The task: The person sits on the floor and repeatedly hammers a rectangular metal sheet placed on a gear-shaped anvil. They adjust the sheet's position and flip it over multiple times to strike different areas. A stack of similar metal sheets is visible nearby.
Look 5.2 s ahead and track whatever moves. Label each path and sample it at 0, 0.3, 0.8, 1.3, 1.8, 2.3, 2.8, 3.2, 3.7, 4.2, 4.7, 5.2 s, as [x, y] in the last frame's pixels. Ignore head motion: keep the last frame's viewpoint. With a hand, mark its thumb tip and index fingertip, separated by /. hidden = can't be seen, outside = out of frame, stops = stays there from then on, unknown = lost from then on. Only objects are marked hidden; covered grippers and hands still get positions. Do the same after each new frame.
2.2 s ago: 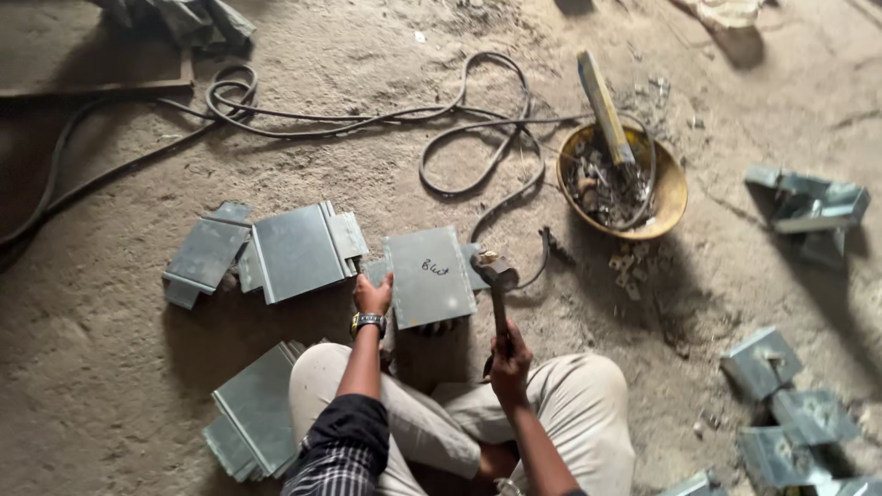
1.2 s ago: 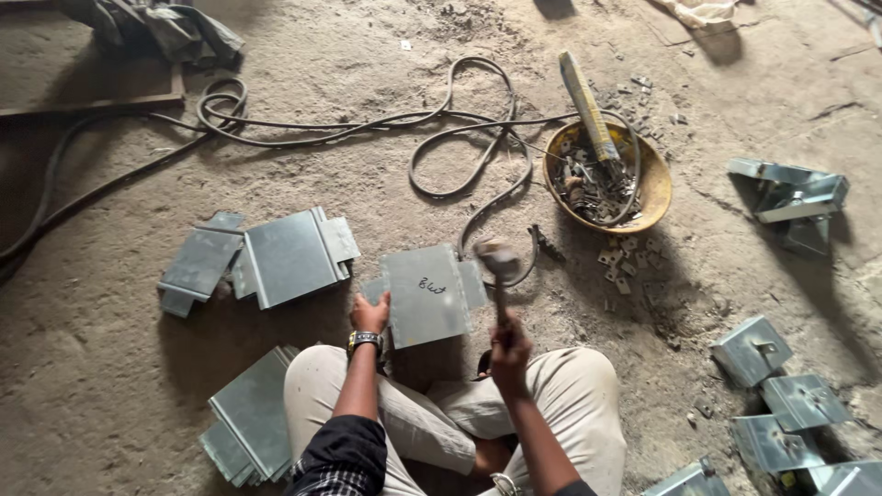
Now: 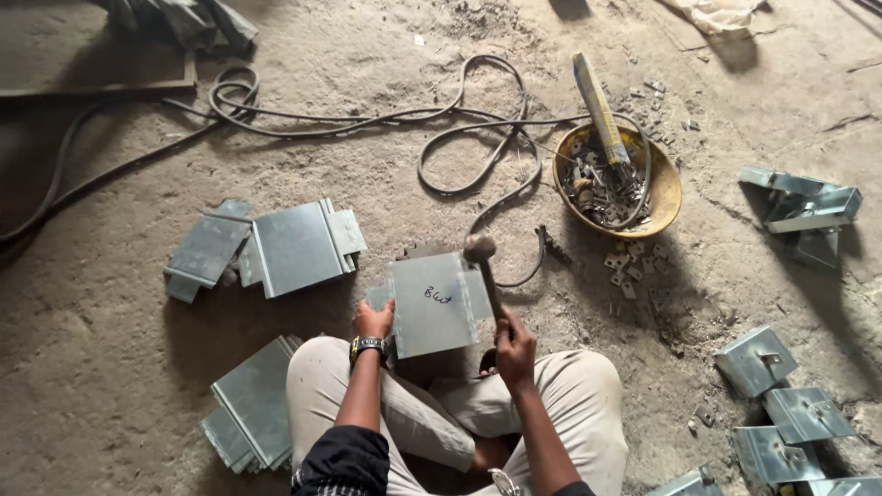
wooden-handled hammer: [489, 280] [484, 283] [479, 267] [503, 278] [487, 274] [496, 284] [499, 286] [500, 283] [488, 284] [491, 283] [505, 288] [495, 293]
tabbed metal sheet with black handwriting: [433, 303] [432, 307] [431, 308] [428, 300] [431, 297] [426, 284] [426, 281] [424, 277] [420, 269] [420, 263] stops
left hand: [395, 296]/[363, 297] [394, 301]/[364, 305] [393, 302]/[365, 305] [391, 293]/[366, 302] [393, 293]/[368, 299] [388, 277]/[361, 284] [387, 275]/[363, 282] [387, 272]/[365, 280] [381, 262]/[359, 271] [382, 258]/[355, 266] stops
right hand: [501, 320]/[496, 307] [487, 308]/[485, 292] [482, 302]/[488, 274] [498, 318]/[508, 289] [487, 314]/[494, 290] [496, 322]/[505, 297] [498, 327]/[502, 310] [503, 334]/[510, 311] [501, 339]/[503, 316] [500, 336]/[503, 314] [506, 337]/[511, 315] [499, 342]/[501, 322]

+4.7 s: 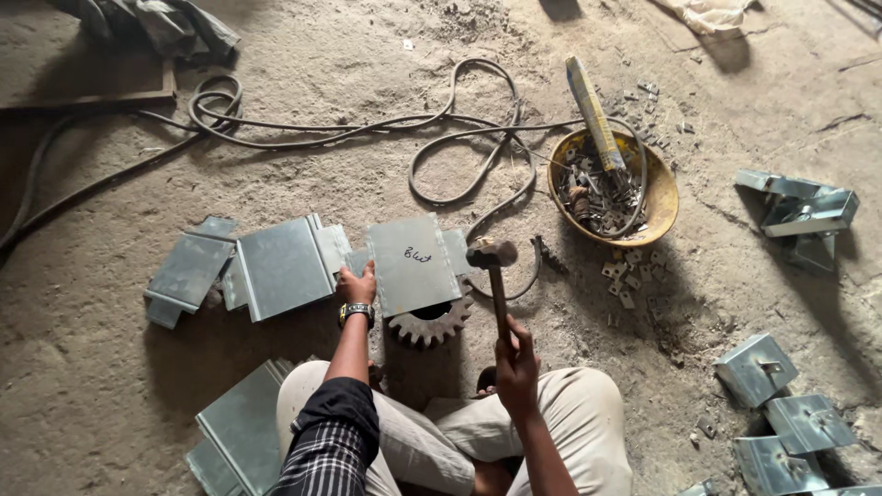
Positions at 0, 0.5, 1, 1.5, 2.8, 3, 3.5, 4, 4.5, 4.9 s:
wooden-handled hammer: [498, 289] [488, 295] [471, 308] [505, 271] [475, 296] [485, 294] [498, 282] [500, 284] [511, 282] [483, 285]
tabbed metal sheet with black handwriting: [413, 265] [409, 261] [409, 259] [393, 287] [393, 280] [394, 281] [411, 297] [416, 300] [421, 298] [424, 299]
left hand: [372, 254]/[344, 261] [370, 255]/[345, 264] [372, 251]/[344, 260] [358, 285]/[334, 292] [353, 276]/[326, 285] [352, 278]/[331, 287] [376, 287]/[351, 293] [381, 293]/[352, 297] [385, 291]/[361, 294] [386, 290]/[358, 291]
right hand: [499, 339]/[504, 317] [492, 344]/[494, 324] [483, 352]/[484, 335] [505, 323]/[514, 301] [482, 338]/[485, 320] [490, 340]/[494, 326] [500, 331]/[509, 312] [502, 336]/[508, 319] [508, 334]/[514, 317] [492, 335]/[494, 314]

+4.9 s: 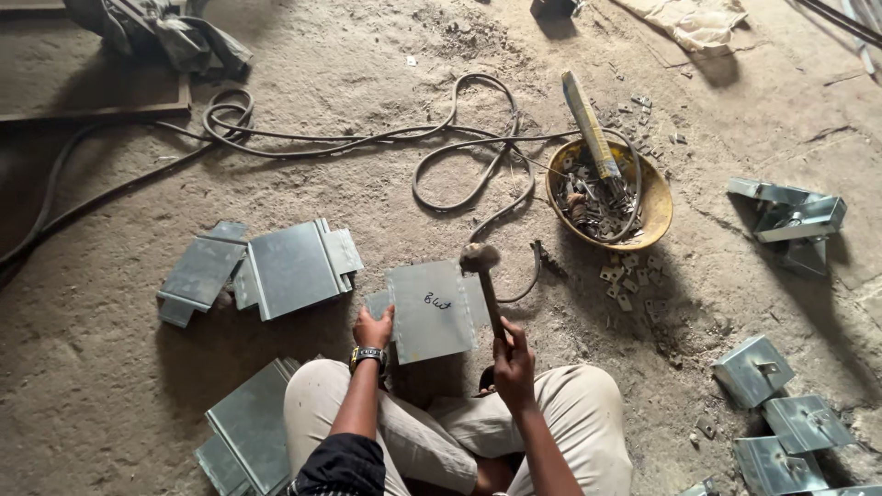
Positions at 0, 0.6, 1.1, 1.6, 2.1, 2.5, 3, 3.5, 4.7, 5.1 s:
wooden-handled hammer: [488, 292] [486, 281] [483, 294] [497, 305] [486, 301] [498, 301] [487, 312] [505, 319] [471, 382] [474, 383]
tabbed metal sheet with black handwriting: [430, 310] [432, 315] [431, 317] [425, 294] [419, 290] [417, 282] [417, 277] [368, 280] [332, 286] [343, 314]
left hand: [393, 302]/[366, 304] [394, 309]/[367, 308] [392, 310]/[368, 313] [386, 287]/[361, 296] [382, 286]/[359, 296] [378, 277]/[356, 289] [381, 274]/[356, 288] [321, 290]/[319, 287] [285, 337]/[283, 326] [309, 369]/[305, 361]
right hand: [498, 341]/[499, 320] [497, 329]/[498, 312] [496, 332]/[492, 322] [501, 347]/[507, 329] [499, 349]/[500, 333] [506, 352]/[509, 339] [499, 353]/[498, 346] [509, 340]/[514, 332] [457, 393]/[474, 390] [518, 281]/[513, 295]

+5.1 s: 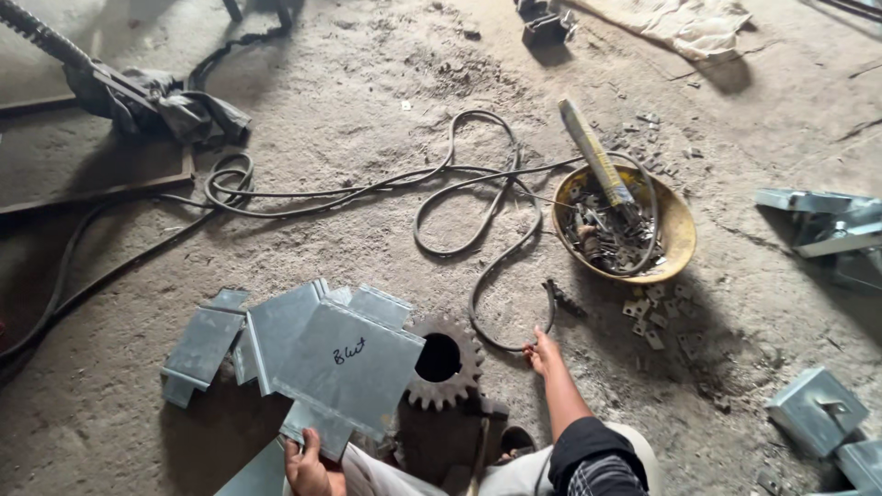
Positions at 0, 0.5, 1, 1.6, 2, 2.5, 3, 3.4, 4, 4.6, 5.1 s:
wooden-handled hammer: [482, 441] [482, 441] [482, 441] [479, 422] [489, 417] [494, 419] [501, 415] [502, 419] [553, 362] [490, 355] [478, 363]
tabbed metal sheet with black handwriting: [346, 366] [372, 375] [406, 370] [529, 300] [519, 314] stops
tabbed metal sheet with a small hole: [259, 475] [259, 475] [259, 475] [259, 475] [259, 475] [263, 480] [279, 493] [232, 488] [417, 379] [443, 391] [446, 388]
left hand: [310, 431]/[306, 423] [332, 427]/[323, 421] [352, 402]/[352, 393] [501, 278]/[492, 276] [467, 279]/[460, 266] [272, 457]/outside outside [174, 479]/[135, 492] [364, 369]/[348, 368] [412, 380]/[367, 379] [416, 381]/[372, 381]
right hand: [532, 316]/[527, 332] [504, 257]/[505, 277] [530, 191]/[514, 188] [464, 444]/[472, 438] [463, 457]/[477, 428] [478, 417]/[477, 416] [487, 414]/[487, 416] [490, 399]/[492, 410] [541, 391]/[544, 385] [493, 387]/[495, 403] [481, 388]/[485, 400]

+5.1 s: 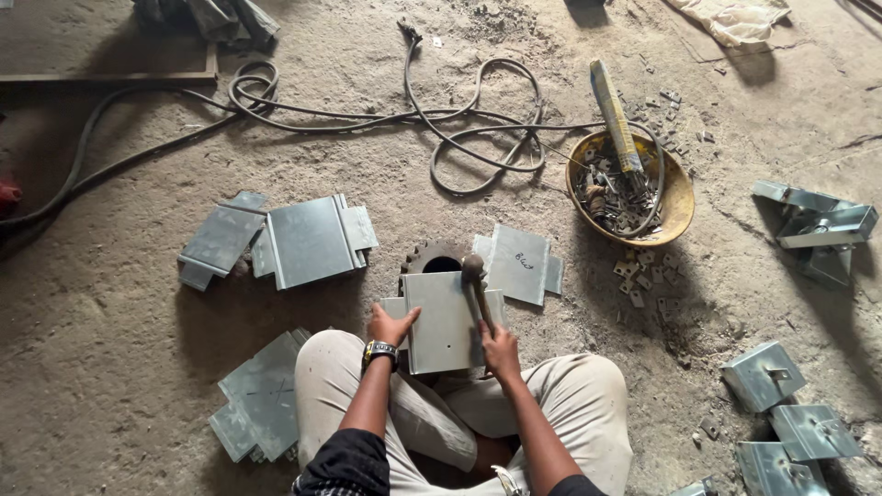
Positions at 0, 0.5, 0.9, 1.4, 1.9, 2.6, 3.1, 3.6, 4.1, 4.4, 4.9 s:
wooden-handled hammer: [481, 299] [680, 319] [499, 287] [685, 319] [589, 262] [551, 260] [508, 284] [586, 294] [656, 287] [498, 287] [655, 329]
tabbed metal sheet with a small hole: [444, 321] [447, 319] [444, 319] [448, 316] [448, 312] [445, 304] [444, 304] [444, 300] [444, 291] [446, 290] [443, 281]
left hand: [418, 310]/[374, 305] [418, 307]/[380, 304] [419, 305]/[384, 305] [420, 300]/[387, 303] [421, 299]/[387, 301] [419, 293]/[387, 299] [418, 291]/[386, 296] [417, 287]/[385, 294] [417, 280]/[386, 287] [418, 280]/[387, 285] [415, 268]/[385, 273]
right hand: [480, 322]/[480, 335] [609, 326]/[591, 310] [502, 314]/[494, 331] [593, 315]/[577, 295] [569, 304]/[554, 313] [541, 306]/[528, 322] [509, 313]/[501, 334] [532, 338]/[534, 314] [590, 319]/[574, 312] [498, 316]/[494, 323] [576, 332]/[563, 312]

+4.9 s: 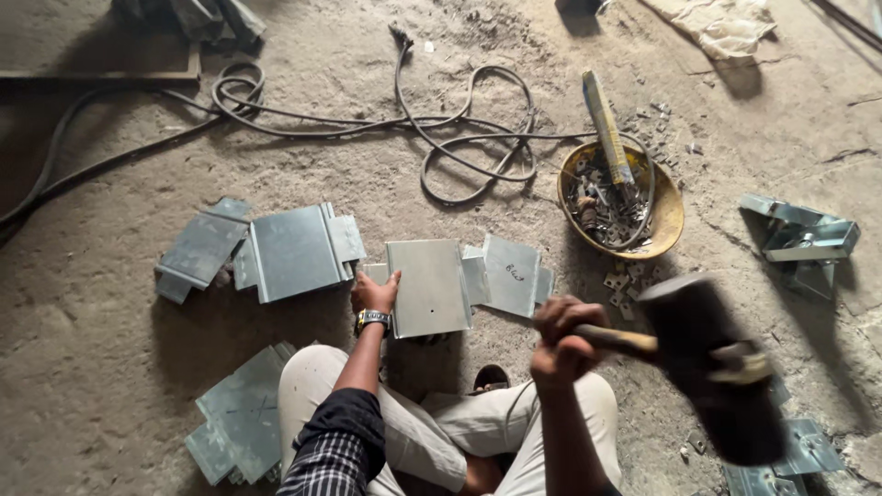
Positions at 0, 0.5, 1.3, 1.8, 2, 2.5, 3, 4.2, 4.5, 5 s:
wooden-handled hammer: [648, 346] [533, 276] [647, 314] [497, 287] [608, 304] [526, 283] [476, 303] [523, 308] [492, 298] [492, 307]
tabbed metal sheet with a small hole: [427, 288] [424, 282] [426, 276] [426, 271] [426, 265] [424, 263] [421, 258] stops
left hand: [398, 274]/[367, 279] [394, 269]/[365, 276] [397, 261]/[366, 267] [395, 254]/[366, 262] [394, 253]/[364, 261] [393, 248]/[362, 255] [392, 246]/[360, 254] [389, 241]/[357, 249] stops
right hand: [570, 348]/[555, 326] [521, 320]/[510, 330] [581, 344]/[563, 333] [502, 323]/[496, 338] [559, 336]/[544, 334] [519, 329]/[509, 341] [487, 325]/[485, 343] [510, 340]/[503, 335] [499, 339]/[493, 358] [495, 343]/[492, 364]

